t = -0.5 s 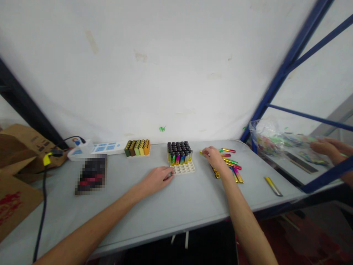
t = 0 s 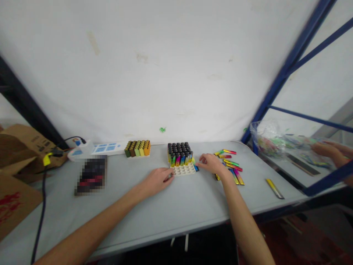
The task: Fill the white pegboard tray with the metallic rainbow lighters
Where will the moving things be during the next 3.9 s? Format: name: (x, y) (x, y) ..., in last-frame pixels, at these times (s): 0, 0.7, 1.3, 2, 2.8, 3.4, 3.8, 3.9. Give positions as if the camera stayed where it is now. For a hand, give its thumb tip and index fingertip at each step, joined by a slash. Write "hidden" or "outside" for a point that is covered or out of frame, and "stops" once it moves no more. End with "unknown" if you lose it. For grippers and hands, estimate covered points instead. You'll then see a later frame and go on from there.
blue and gold lighter: (196, 166) (199, 154) (198, 153) (193, 158) (191, 157) stops
right hand: (196, 163)/(200, 161) (199, 156)/(199, 156) (195, 154)/(196, 152) (190, 160)/(191, 159) (188, 161)/(192, 165) (216, 146)/(220, 143) (212, 150)/(217, 149) (211, 150)/(215, 149)

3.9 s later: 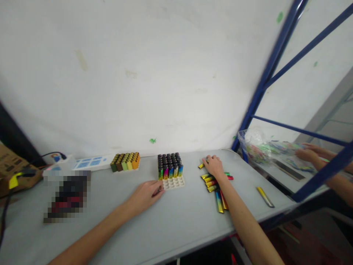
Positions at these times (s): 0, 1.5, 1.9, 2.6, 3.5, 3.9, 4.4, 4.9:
red and gold lighter: hidden (204, 159) (175, 161) (168, 177) (165, 180) (162, 179) (162, 179) (161, 176)
right hand: (203, 160)/(207, 159) (201, 156)/(201, 144) (173, 162)/(173, 161) (166, 182)/(171, 179) (160, 183)/(164, 183) (159, 182)/(164, 180) (163, 178)/(170, 181) (219, 178)/(217, 172)

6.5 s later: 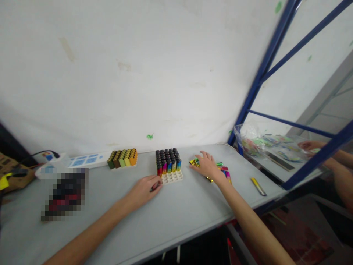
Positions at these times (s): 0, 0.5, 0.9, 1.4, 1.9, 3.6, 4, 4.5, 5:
green and gold lighter: (194, 161) (192, 160) (187, 156) (183, 157) (179, 161) (165, 171) stops
red and gold lighter: (204, 163) (204, 163) (204, 163) (204, 163) (204, 163) (201, 159) (199, 158) (186, 158) (173, 166)
right hand: (191, 166)/(196, 157) (189, 163)/(190, 157) (185, 161)/(185, 149) (182, 160)/(182, 148) (180, 163)/(179, 159) (200, 160)/(204, 157) (200, 159)/(202, 160) (186, 160)/(186, 155) (173, 169)/(171, 163)

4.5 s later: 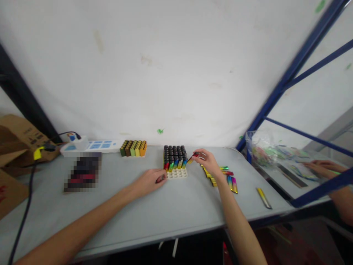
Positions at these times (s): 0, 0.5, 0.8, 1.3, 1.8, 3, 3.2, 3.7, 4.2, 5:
red and gold lighter: (193, 157) (181, 162) (176, 167) stops
metallic rainbow lighter: hidden hidden hidden hidden (202, 163) (182, 165) stops
green and gold lighter: hidden hidden hidden hidden hidden (213, 170) (213, 170) (213, 170) (213, 170) (199, 162)
right hand: (193, 159)/(194, 154) (180, 165)/(178, 159) (179, 167)/(176, 162) (188, 159)/(186, 154) (206, 165)/(206, 164) (185, 165)/(183, 161) (185, 164)/(182, 161) (184, 165)/(181, 162) (208, 162)/(207, 160) (199, 162)/(200, 158)

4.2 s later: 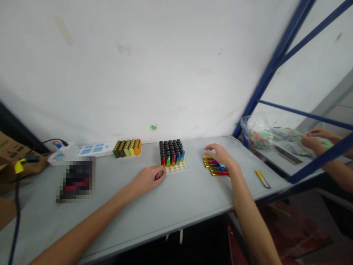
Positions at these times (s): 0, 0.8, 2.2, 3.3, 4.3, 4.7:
green and gold lighter: (208, 158) (196, 153) (184, 158) stops
magenta rainbow lighter: hidden hidden hidden (181, 159) (164, 165) (164, 163)
right hand: (205, 153)/(204, 151) (196, 153)/(197, 150) (197, 151)/(196, 150) (179, 162)/(178, 159) (166, 168)/(161, 164) (172, 165)/(164, 158)

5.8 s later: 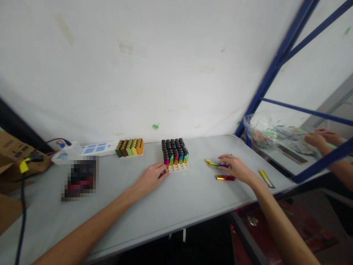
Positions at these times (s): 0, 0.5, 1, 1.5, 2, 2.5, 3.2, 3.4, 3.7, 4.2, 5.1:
blue and gold lighter: (218, 165) (183, 158) (176, 162) (173, 162) stops
blue and gold lighter: (210, 162) (210, 162) (210, 162) (210, 162) (210, 162) (210, 162) (211, 161) (207, 160) (196, 159) (180, 162) (177, 161)
right hand: (219, 166)/(218, 165) (180, 162)/(180, 158) (174, 165)/(173, 161) (177, 165)/(169, 159) (174, 165)/(172, 161) (174, 162)/(168, 158) (215, 165)/(215, 163) (210, 162)/(210, 159) (196, 160)/(194, 157) (181, 162)/(179, 157) (195, 163)/(190, 157)

